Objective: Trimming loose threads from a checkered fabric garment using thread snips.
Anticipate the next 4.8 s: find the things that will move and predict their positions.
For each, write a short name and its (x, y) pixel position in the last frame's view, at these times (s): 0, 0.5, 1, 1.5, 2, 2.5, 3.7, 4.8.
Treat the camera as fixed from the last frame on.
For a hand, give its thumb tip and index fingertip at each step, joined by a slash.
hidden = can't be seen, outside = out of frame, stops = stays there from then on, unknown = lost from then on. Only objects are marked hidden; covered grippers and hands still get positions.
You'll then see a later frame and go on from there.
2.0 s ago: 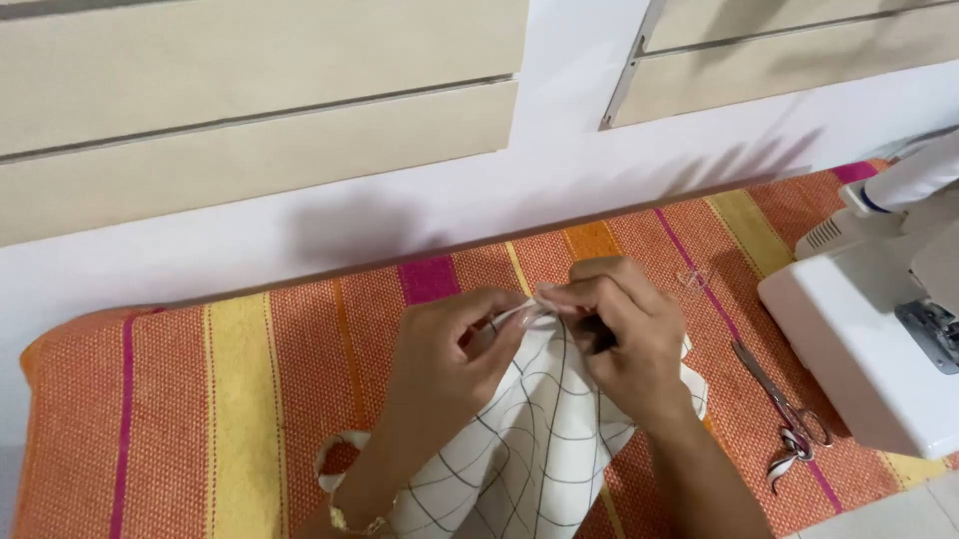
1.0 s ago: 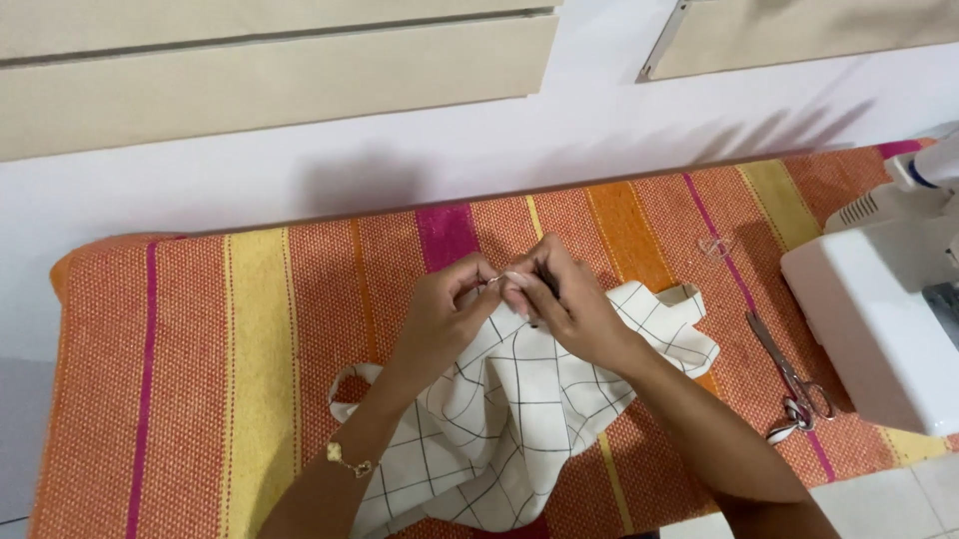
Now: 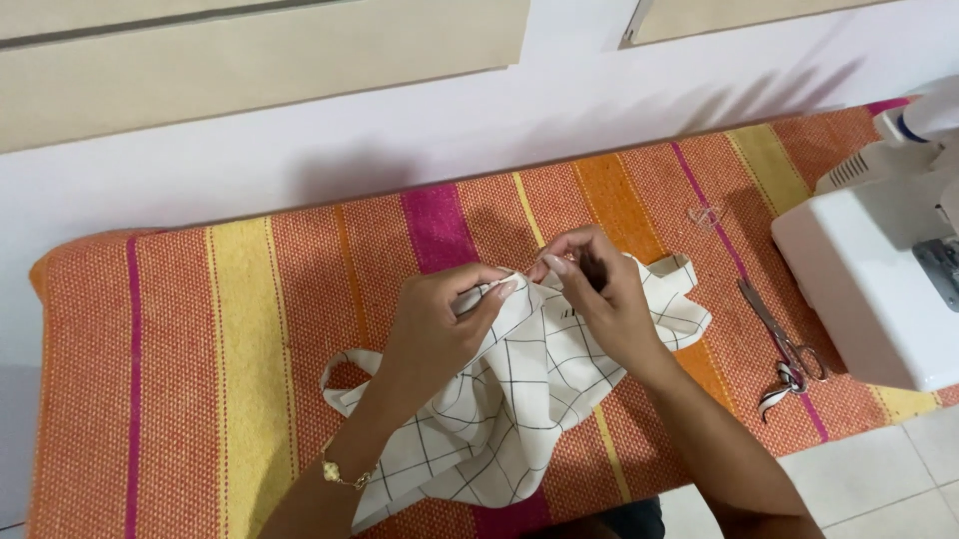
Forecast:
dark thread snips: (590, 273) (589, 292) (553, 320) (571, 322) (588, 332) hidden (661, 287) (677, 393)
left hand: (512, 294)/(519, 286) (510, 295)/(519, 295) (511, 300)/(511, 312) (504, 311)/(508, 313) (517, 315)/(529, 310) (496, 327)/(505, 312) (467, 348)/(443, 354) (567, 362)/(599, 364)
right hand: (551, 256)/(547, 254) (532, 281)/(530, 278) (527, 307)/(528, 320) (550, 301)/(540, 314) (545, 315)/(549, 316) (724, 200)/(727, 207) (600, 307)/(609, 293) (614, 375)/(644, 352)

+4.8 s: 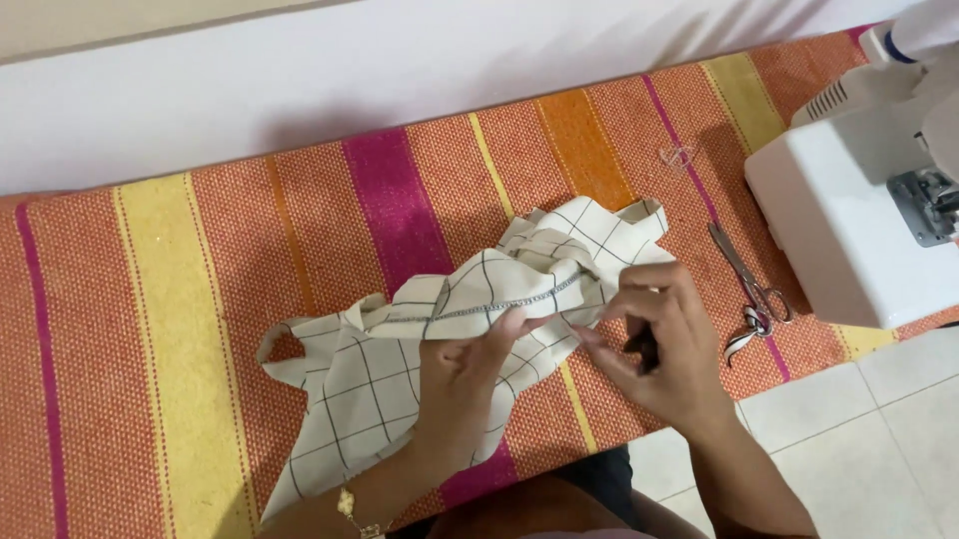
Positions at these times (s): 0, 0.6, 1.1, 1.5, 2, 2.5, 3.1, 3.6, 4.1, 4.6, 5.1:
white checkered garment: (457, 332) (458, 336) (483, 339) (490, 345) (451, 366) (465, 338) (488, 331) stops
dark thread snips: (641, 346) (602, 373) (635, 365) (600, 307) (607, 306) (680, 287) (593, 372) (586, 363) (586, 364) (585, 361) (567, 330)
left hand: (521, 320)/(558, 321) (526, 319)/(545, 307) (471, 288)/(505, 283) (459, 296)/(452, 368) (345, 305)/(336, 399) (540, 371)/(540, 241) (537, 325)/(541, 324) (528, 322)/(537, 320) (528, 323)/(537, 317) (527, 321)/(537, 319) (518, 315)/(536, 310)
right hand: (576, 330)/(607, 305) (540, 347)/(560, 337) (643, 356)/(598, 346) (547, 304)/(539, 283) (550, 343)/(551, 320) (622, 324)/(618, 296) (593, 342)/(553, 378) (577, 330)/(542, 372) (582, 328)/(549, 377) (581, 329)/(549, 370) (538, 329)/(553, 357)

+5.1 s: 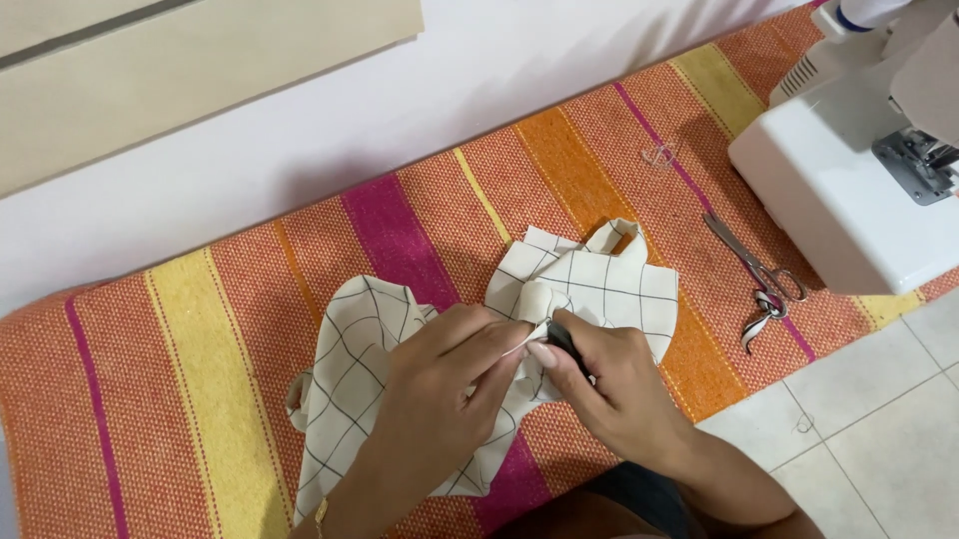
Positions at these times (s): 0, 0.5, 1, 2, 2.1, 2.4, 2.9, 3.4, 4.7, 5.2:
right hand: (537, 349)/(558, 373) (562, 348)/(571, 404) (568, 344)/(559, 393) (563, 344)/(574, 401) (563, 343)/(575, 399) (569, 338)/(566, 393) (564, 342)/(572, 400) (564, 345)/(574, 403) (560, 350)/(565, 402) (561, 350)/(564, 402)

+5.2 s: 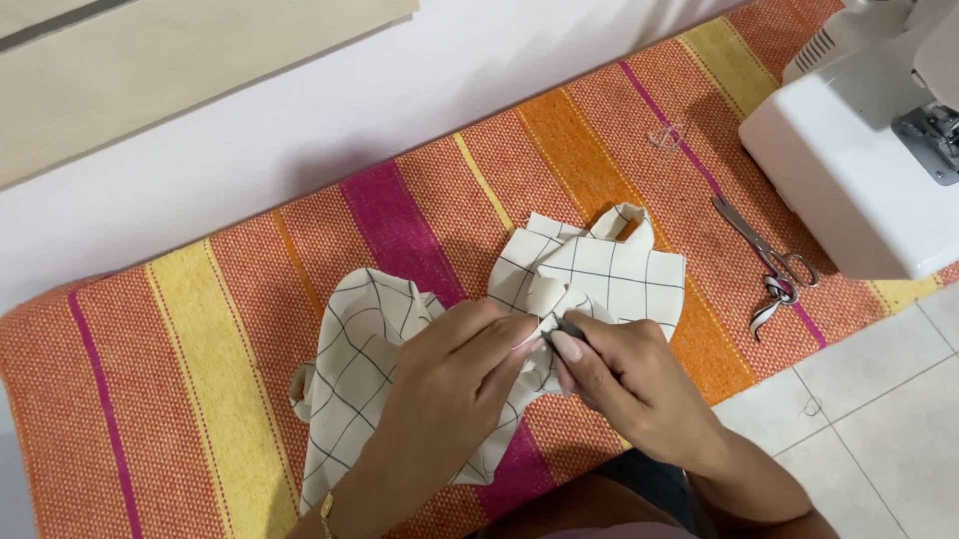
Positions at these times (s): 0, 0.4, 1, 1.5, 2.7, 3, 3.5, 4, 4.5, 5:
white checkered garment: (491, 343) (491, 342) (488, 346) (487, 347) (468, 378) (473, 375) stops
dark thread snips: (568, 338) (633, 358) (656, 309) (643, 294) (572, 340) (565, 349) (585, 330) (593, 350) (594, 355) (600, 354)
left hand: (525, 335)/(536, 330) (531, 340)/(535, 333) (538, 347)/(535, 336) (542, 353)/(548, 325) (436, 315)/(453, 318) (468, 345)/(480, 331) (449, 345)/(457, 333) (459, 340)/(468, 333) (469, 338)/(477, 336) (447, 342)/(453, 340)
right hand: (562, 342)/(567, 394) (633, 323)/(596, 360) (602, 286)/(612, 288) (573, 310)/(577, 298) (512, 365)/(514, 357) (524, 356)/(523, 360) (545, 350)/(541, 346) (549, 357)/(552, 356) (563, 365)/(560, 369) (547, 373)/(533, 338)

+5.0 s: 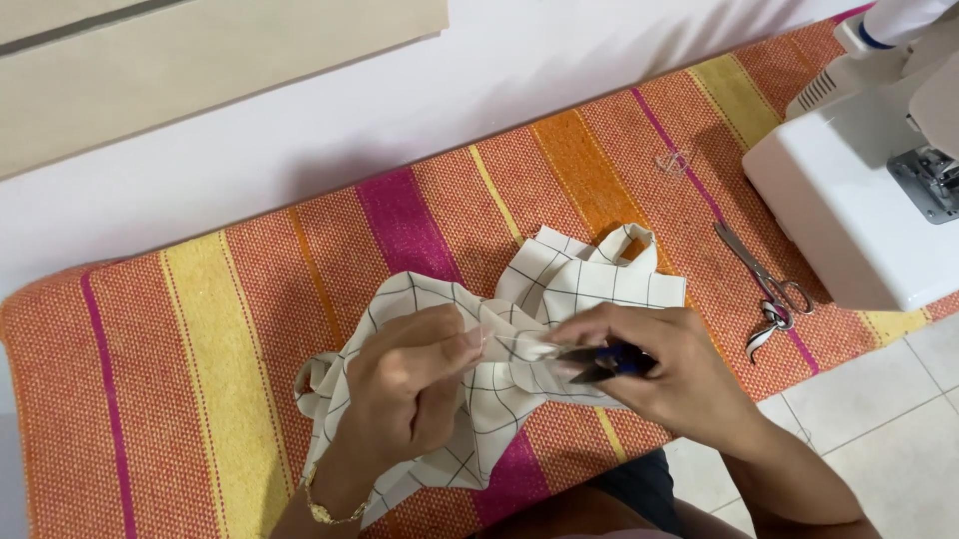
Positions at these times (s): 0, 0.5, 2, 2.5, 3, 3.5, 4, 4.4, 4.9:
white checkered garment: (485, 371) (491, 368) (500, 363) (530, 360) (525, 358) (547, 352) (530, 359) (513, 366) (516, 381)
dark thread snips: (610, 361) (632, 357) (648, 370) (667, 358) (694, 343) (693, 359) (682, 316) (643, 338) (677, 365)
left hand: (463, 340)/(475, 336) (460, 343)/(471, 338) (450, 342)/(457, 343) (526, 335)/(546, 338) (483, 278)/(515, 282) (664, 190)/(708, 173) (606, 325)/(612, 324) (566, 365)/(561, 353) (528, 374)/(487, 401)
right hand: (557, 377)/(546, 342) (592, 360)/(592, 360) (621, 368)/(622, 368) (628, 386)/(634, 373) (654, 358)/(648, 348) (642, 380)/(644, 368) (631, 342)/(637, 329) (606, 387)/(600, 357) (638, 393)/(648, 389)

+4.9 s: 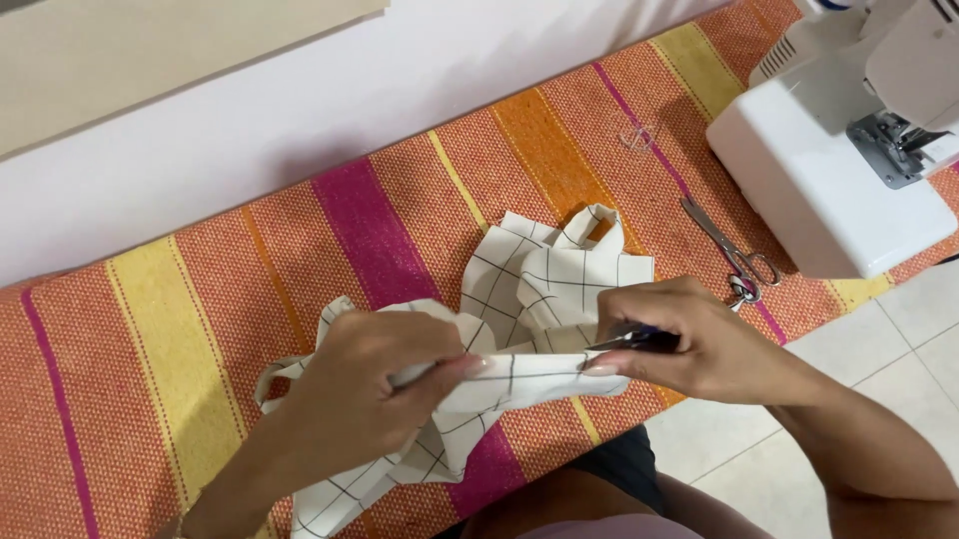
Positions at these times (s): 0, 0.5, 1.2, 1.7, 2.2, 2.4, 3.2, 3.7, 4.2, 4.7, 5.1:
white checkered garment: (472, 367) (464, 365) (446, 342) (454, 341) (460, 337) (460, 336) (461, 333) (461, 334) (464, 334) (463, 349) (470, 353)
dark thread snips: (637, 340) (645, 302) (567, 271) (584, 401) (585, 397) (584, 394) (583, 392) (584, 391) (585, 391) (614, 304) (640, 303)
left hand: (480, 360)/(440, 391) (515, 397)/(495, 351) (523, 349)/(556, 347) (520, 351)/(544, 352) (519, 350)/(546, 356) (518, 347)/(543, 351) (524, 357)/(547, 349) (528, 360)/(548, 351) (529, 361)/(549, 351) (518, 360)/(546, 363) (513, 367)/(498, 370)
right hand: (599, 371)/(610, 366) (612, 340)/(594, 305) (557, 292)/(544, 259) (571, 372)/(543, 405) (571, 369)/(549, 408) (569, 366)/(547, 406) (567, 365)/(551, 408) (568, 363)/(556, 410) (571, 363)/(555, 409) (589, 325)/(542, 286) (587, 329)/(586, 326)

